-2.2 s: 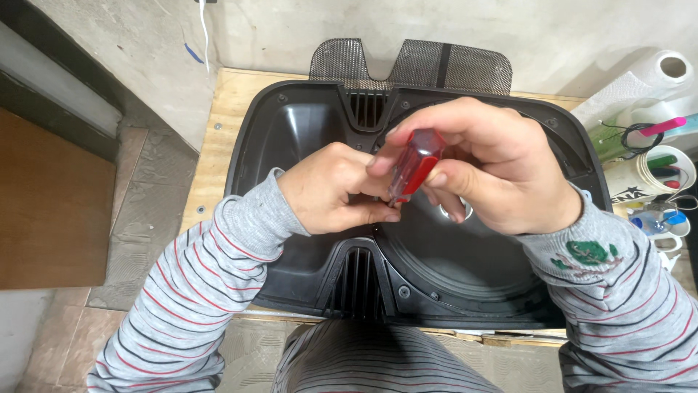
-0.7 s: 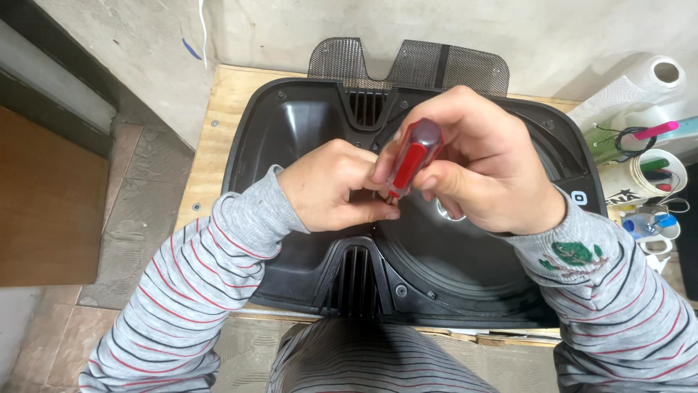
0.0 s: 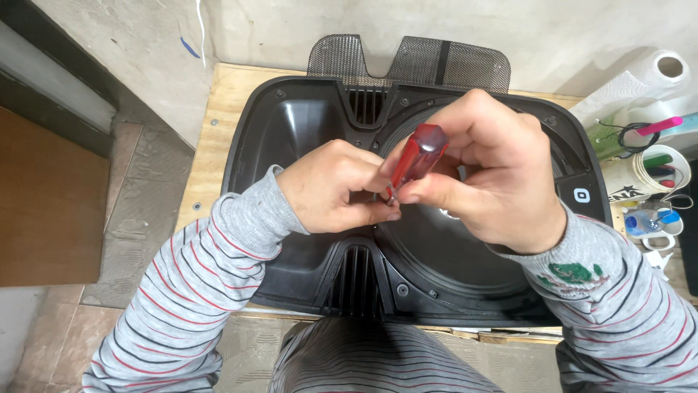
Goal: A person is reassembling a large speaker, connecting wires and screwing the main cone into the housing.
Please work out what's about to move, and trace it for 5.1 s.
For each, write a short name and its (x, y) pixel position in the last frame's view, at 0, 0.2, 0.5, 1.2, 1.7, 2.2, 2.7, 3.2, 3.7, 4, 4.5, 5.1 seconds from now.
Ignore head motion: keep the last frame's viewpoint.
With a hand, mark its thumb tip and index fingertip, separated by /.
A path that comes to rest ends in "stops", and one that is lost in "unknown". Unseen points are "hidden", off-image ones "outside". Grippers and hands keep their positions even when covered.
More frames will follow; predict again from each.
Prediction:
red-handled screwdriver: (414, 164) (411, 166) (409, 161) (414, 158) (410, 165) (408, 152) (414, 162) (413, 175) (411, 171) (416, 171) (416, 174) (423, 181)
right hand: (402, 194)/(423, 150) (412, 186)/(409, 143) (429, 161)/(392, 127) (423, 169)/(427, 141) (421, 171)/(394, 150) (410, 169)/(404, 135) (438, 156)/(409, 126) (432, 167)/(402, 141) (424, 177)/(404, 127) (419, 181)/(416, 128) (448, 173)/(409, 126) (426, 204)/(427, 153)

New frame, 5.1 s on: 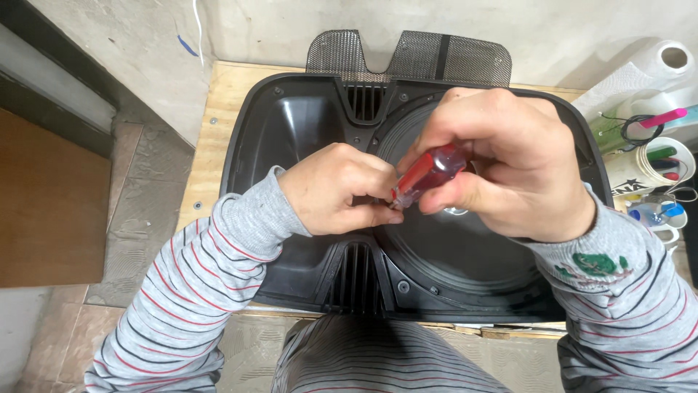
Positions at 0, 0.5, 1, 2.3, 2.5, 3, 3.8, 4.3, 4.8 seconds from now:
red-handled screwdriver: (423, 177) (418, 178) (414, 160) (426, 174) (422, 175) (412, 165) stops
right hand: (427, 201)/(428, 149) (437, 180)/(412, 126) (411, 176)/(412, 119) (449, 179)/(428, 139) (424, 186)/(434, 135) (436, 164)/(395, 112) (424, 177)/(424, 138) (405, 174)/(434, 140) (430, 171)/(390, 134)

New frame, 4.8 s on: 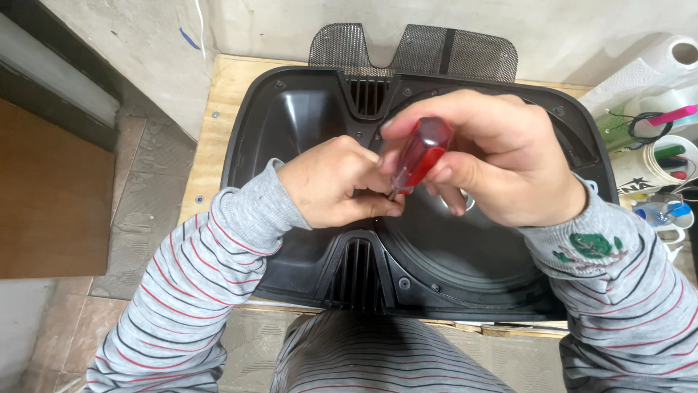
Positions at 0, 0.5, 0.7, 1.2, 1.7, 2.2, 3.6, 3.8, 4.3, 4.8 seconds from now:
left hand: (400, 213)/(398, 209) (401, 210)/(397, 208) (398, 213)/(397, 209) (399, 216)/(394, 209) (403, 220)/(390, 207) (407, 209)/(407, 191) (405, 200)/(408, 187) (405, 198)/(398, 189) (403, 204)/(406, 193) (406, 207)/(400, 200)
right hand: (433, 165)/(392, 128) (410, 176)/(416, 130) (416, 166)/(398, 134) (416, 172)/(398, 142) (406, 180)/(397, 147) (408, 180)/(397, 150) (415, 172)/(410, 136) (409, 169)/(416, 132) (416, 176)/(382, 133) (402, 185)/(395, 158)

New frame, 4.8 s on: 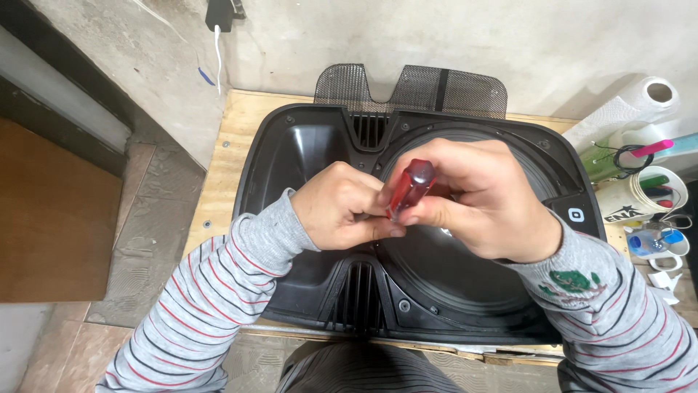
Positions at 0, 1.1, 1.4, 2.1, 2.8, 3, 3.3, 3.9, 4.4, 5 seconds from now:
red-handled screwdriver: (409, 191) (417, 174) (404, 176) (413, 180) (410, 182) (412, 192) (412, 191) (414, 194) (420, 194) (426, 177)
left hand: (404, 233)/(399, 226) (404, 224)/(390, 220) (400, 222)/(394, 220) (405, 226)/(401, 222) (404, 226)/(402, 221) (405, 228)/(398, 225) (406, 231)/(386, 228) (407, 233)/(380, 229) (406, 235)/(383, 230) (407, 229)/(376, 223)
right hand: (400, 212)/(394, 189) (396, 190)/(402, 184) (397, 196)/(387, 167) (404, 198)/(398, 177) (424, 193)/(395, 131) (424, 195)/(404, 164) (407, 204)/(404, 167) (410, 215)/(408, 154) (436, 199)/(419, 165) (401, 180)/(438, 154)

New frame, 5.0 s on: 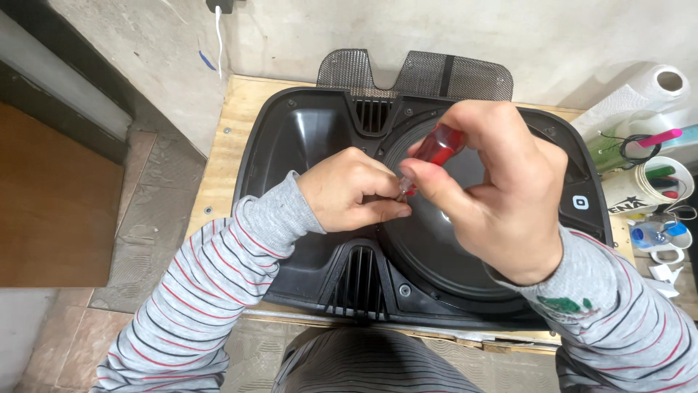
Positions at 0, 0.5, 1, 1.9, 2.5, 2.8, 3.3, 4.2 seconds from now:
red-handled screwdriver: (430, 156) (423, 164) (426, 161) (416, 171) (421, 164) (426, 174) (418, 174) (410, 171)
right hand: (405, 159)/(443, 132) (442, 167)/(405, 115) (414, 163)/(420, 140) (420, 178)/(413, 148) (406, 178)/(417, 132) (431, 183)/(421, 151) (403, 194)/(408, 167) (413, 177)/(397, 135)

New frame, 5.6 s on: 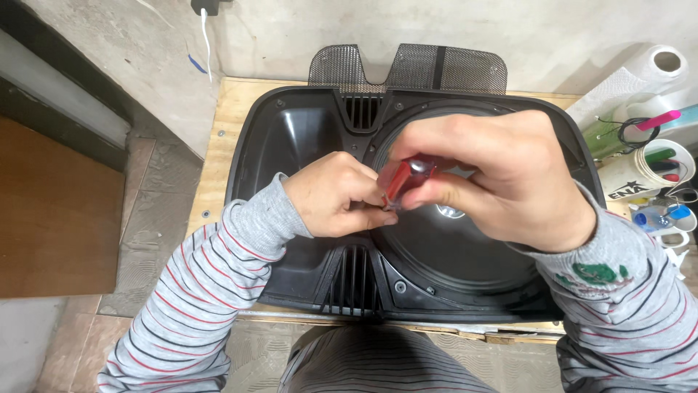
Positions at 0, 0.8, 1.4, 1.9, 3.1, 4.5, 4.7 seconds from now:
red-handled screwdriver: (404, 181) (406, 159) (470, 147) (406, 173) outside outside outside
left hand: (397, 222)/(387, 218) (396, 215)/(368, 209) (390, 204)/(375, 207) (366, 225)/(361, 226) (295, 287)/(288, 290) (328, 338)/(327, 335) (338, 363)/(339, 358)
right hand: (402, 195)/(399, 160) (400, 165)/(396, 125) (504, 131)/(475, 62) (413, 151)/(395, 102) outside outside/(336, 373) outside/(348, 376)

